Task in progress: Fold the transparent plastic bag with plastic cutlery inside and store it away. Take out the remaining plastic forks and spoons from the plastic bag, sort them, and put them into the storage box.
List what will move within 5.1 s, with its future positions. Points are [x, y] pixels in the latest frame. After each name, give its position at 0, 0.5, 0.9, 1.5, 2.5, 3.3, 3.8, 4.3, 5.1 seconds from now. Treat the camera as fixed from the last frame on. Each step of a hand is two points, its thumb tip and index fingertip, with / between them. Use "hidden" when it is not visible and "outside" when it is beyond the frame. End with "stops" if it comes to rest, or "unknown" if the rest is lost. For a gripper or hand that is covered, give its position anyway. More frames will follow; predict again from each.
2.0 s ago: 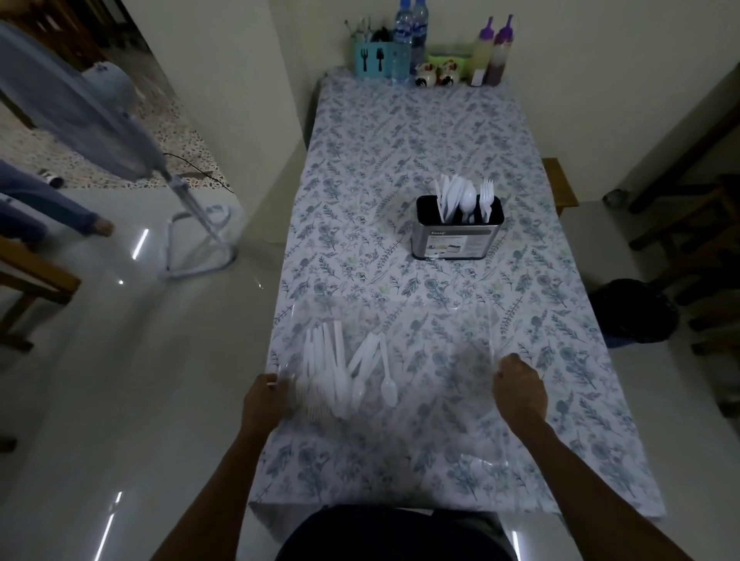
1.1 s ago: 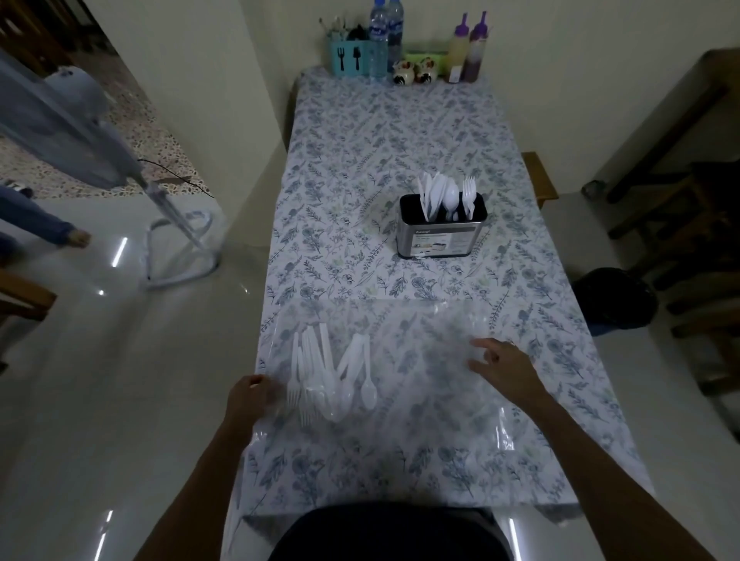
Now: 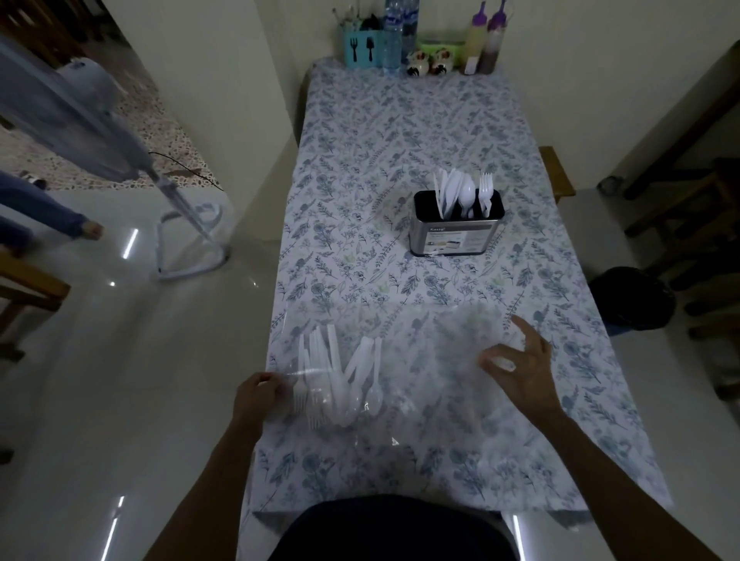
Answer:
transparent plastic bag: [387, 379] [376, 357] [375, 342] [378, 315] [379, 309] [346, 322] [347, 322] [356, 324] [348, 331]
bunch of white plastic forks: [310, 379] [313, 343] [388, 353] [448, 373] hidden [451, 355] [445, 361] [483, 385] [496, 349]
bunch of white plastic knives: [330, 364] [330, 334] [393, 349] [450, 367] hidden [462, 353] [468, 356] [501, 381] [506, 397]
bunch of white plastic spoons: [358, 378] [357, 352] [394, 365] [446, 387] hidden [430, 367] [429, 379] [441, 398] [494, 368]
left hand: [279, 382]/[282, 382] [262, 341]/[269, 344] [267, 316]/[274, 324] [292, 247]/[297, 251] [332, 247]/[306, 223] [403, 328]/[403, 313] [399, 341]/[399, 325] [410, 351]/[399, 326] [361, 410]/[348, 387]
right hand: [480, 368]/[482, 364] [482, 358]/[485, 352] [482, 365]/[485, 358] [491, 369]/[495, 359] [468, 364]/[470, 359] [468, 409]/[457, 370] [455, 414]/[432, 351] [455, 419]/[445, 391] [484, 375]/[514, 360]

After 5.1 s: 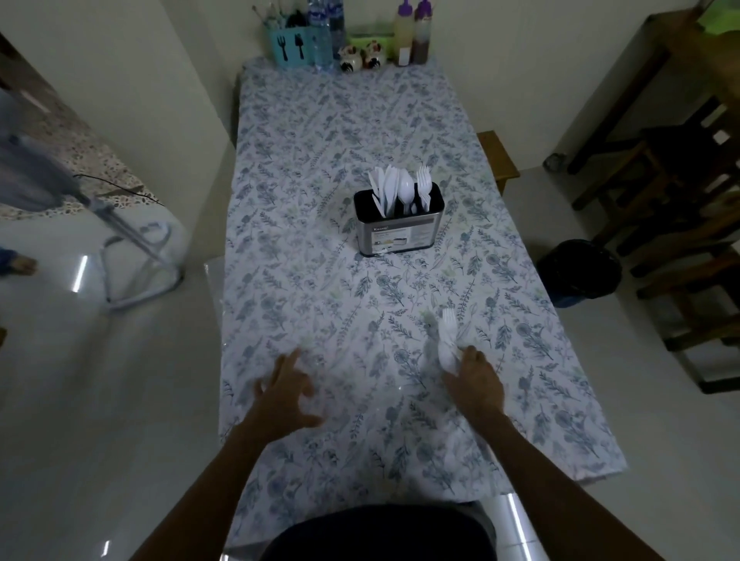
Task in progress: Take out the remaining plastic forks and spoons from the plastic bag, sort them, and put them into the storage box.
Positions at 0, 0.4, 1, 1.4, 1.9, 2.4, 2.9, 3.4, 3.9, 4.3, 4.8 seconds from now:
transparent plastic bag: [306, 341] [301, 343] [298, 368] stops
bunch of white plastic forks: [451, 341] [432, 346] [443, 364] [485, 361] [439, 374] [402, 380] [418, 381] [409, 385] [405, 384] [427, 374] [428, 384]
bunch of white plastic knives: [465, 387] [449, 417] [470, 413] stops
bunch of white plastic spoons: [451, 361] [422, 356] [437, 343] stops
left hand: [323, 423]/[308, 402] [311, 439]/[305, 399] [389, 393]/[381, 388] [440, 382]/[436, 382] [444, 365]/[436, 362] [410, 375]/[402, 367] [424, 375]/[416, 370] [421, 379]/[409, 370] [408, 374]/[411, 373] [430, 360]/[434, 365] [432, 351]/[434, 363]
right hand: [442, 369]/[469, 350] [411, 367]/[444, 346] [473, 391]/[484, 392] [493, 387]/[499, 388] [457, 398]/[455, 393] [459, 375]/[471, 372] [467, 366]/[473, 374] [460, 356]/[469, 360] [466, 343]/[467, 346] [449, 373]/[448, 376] [477, 374]/[481, 373]

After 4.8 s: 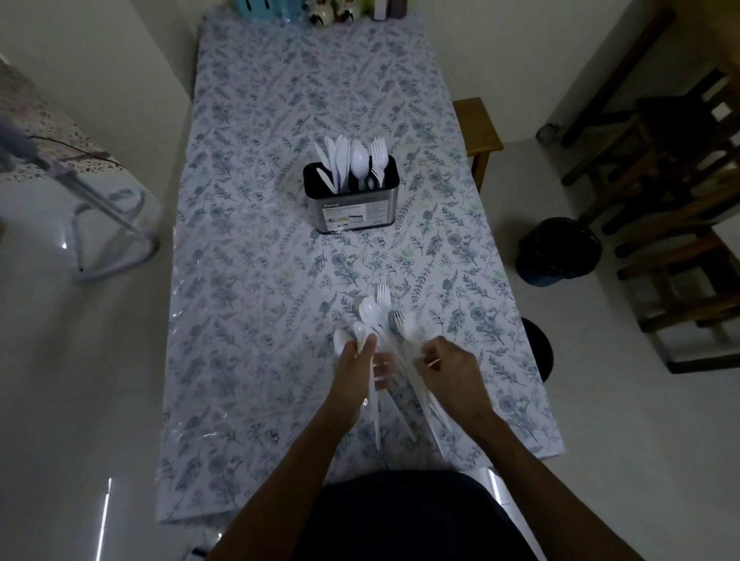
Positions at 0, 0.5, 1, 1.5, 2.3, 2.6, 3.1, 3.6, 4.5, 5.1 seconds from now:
bunch of white plastic forks: [370, 368] [354, 362] [358, 364] [338, 363] [346, 363] [311, 376] [320, 374] [355, 358] [386, 302] [387, 140]
left hand: [374, 335]/[378, 347] [361, 351]/[363, 356] [346, 340]/[369, 355] [343, 341]/[346, 343] [342, 341]/[353, 343] [316, 349]/[315, 351] [327, 344]/[325, 349] [338, 335]/[367, 345] [390, 307]/[392, 301] [401, 136]/[384, 124]
right hand: [418, 359]/[423, 358] [397, 324]/[411, 329] [354, 375]/[357, 366] [382, 313]/[391, 324] [359, 342]/[359, 346] [385, 305]/[396, 312] [423, 261]/[429, 261] [363, 348]/[367, 343] [391, 288]/[390, 280] [394, 105]/[396, 106]

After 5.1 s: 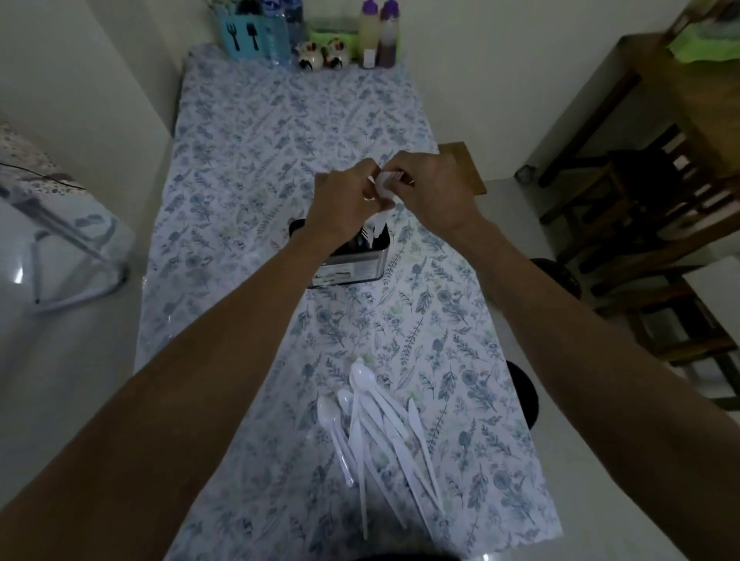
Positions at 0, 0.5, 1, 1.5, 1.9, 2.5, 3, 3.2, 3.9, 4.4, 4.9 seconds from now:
bunch of white plastic forks: [379, 202] [375, 224] stops
bunch of white plastic knives: [397, 463] [397, 463] [397, 463] [425, 438] [374, 473] [354, 495] [314, 498] [328, 500] [334, 498] [330, 500] [322, 499]
left hand: [396, 206]/[377, 191] [388, 230]/[365, 179] [377, 349]/[358, 324] [375, 454]/[373, 456] [386, 457]/[390, 452] [364, 465]/[367, 469] [327, 466]/[321, 461] [344, 468]/[337, 460] [355, 467]/[348, 466] [352, 464]/[337, 469] [334, 463]/[336, 469]
right hand: [389, 176]/[391, 176] [372, 214]/[374, 176] [420, 376]/[427, 362] [431, 460]/[438, 458] [390, 516]/[390, 503] [365, 512]/[362, 504] [364, 502]/[368, 492] [350, 530]/[345, 521] [362, 529]/[369, 527] [410, 493]/[418, 491] [400, 456]/[406, 452]

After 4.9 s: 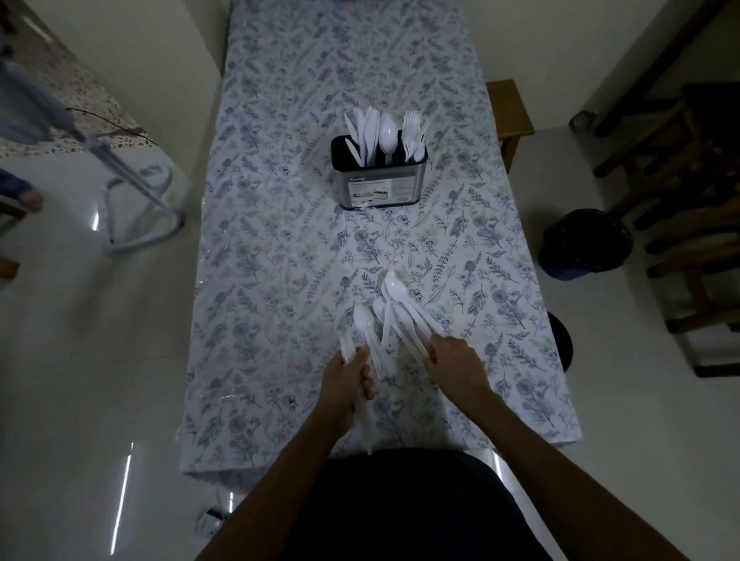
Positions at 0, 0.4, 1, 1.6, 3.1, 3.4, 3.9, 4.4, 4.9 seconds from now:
bunch of white plastic knives: [356, 382] [369, 382] [349, 376] [374, 345] [385, 152] [367, 87] [365, 117] [363, 135] [363, 135]
left hand: [368, 351]/[370, 357] [396, 350]/[390, 359] [356, 352]/[359, 358] [397, 335]/[397, 348] [395, 180]/[386, 179] [364, 110]/[360, 103] [370, 133]/[353, 116] [357, 189]/[339, 172] [371, 359]/[370, 358]
right hand: [428, 356]/[434, 354] [413, 400]/[416, 391] [427, 313]/[420, 311] [381, 326]/[386, 323] [380, 147]/[410, 151] [362, 66]/[392, 60] [359, 103]/[377, 102] [405, 187]/[417, 177] [373, 359]/[390, 365]

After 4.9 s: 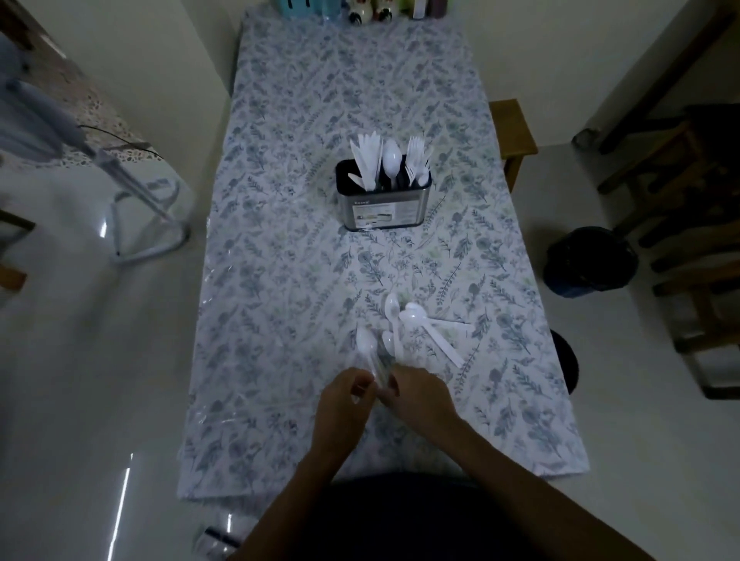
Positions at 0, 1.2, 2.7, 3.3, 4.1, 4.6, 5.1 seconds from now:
bunch of white plastic spoons: [405, 332] [396, 342] [351, 383] [353, 385] [365, 379] [359, 385] [373, 382]
left hand: [374, 386]/[373, 384] [345, 363]/[350, 366] [355, 357]/[359, 358] [355, 354]/[361, 359] [372, 354]/[376, 362] [373, 362]/[368, 359] [384, 359]/[379, 351]
right hand: [376, 385]/[393, 392] [391, 388]/[397, 391] [393, 358]/[411, 356] [387, 393]/[387, 407] [391, 409]/[384, 390] [456, 338]/[451, 326] [439, 350]/[456, 346]

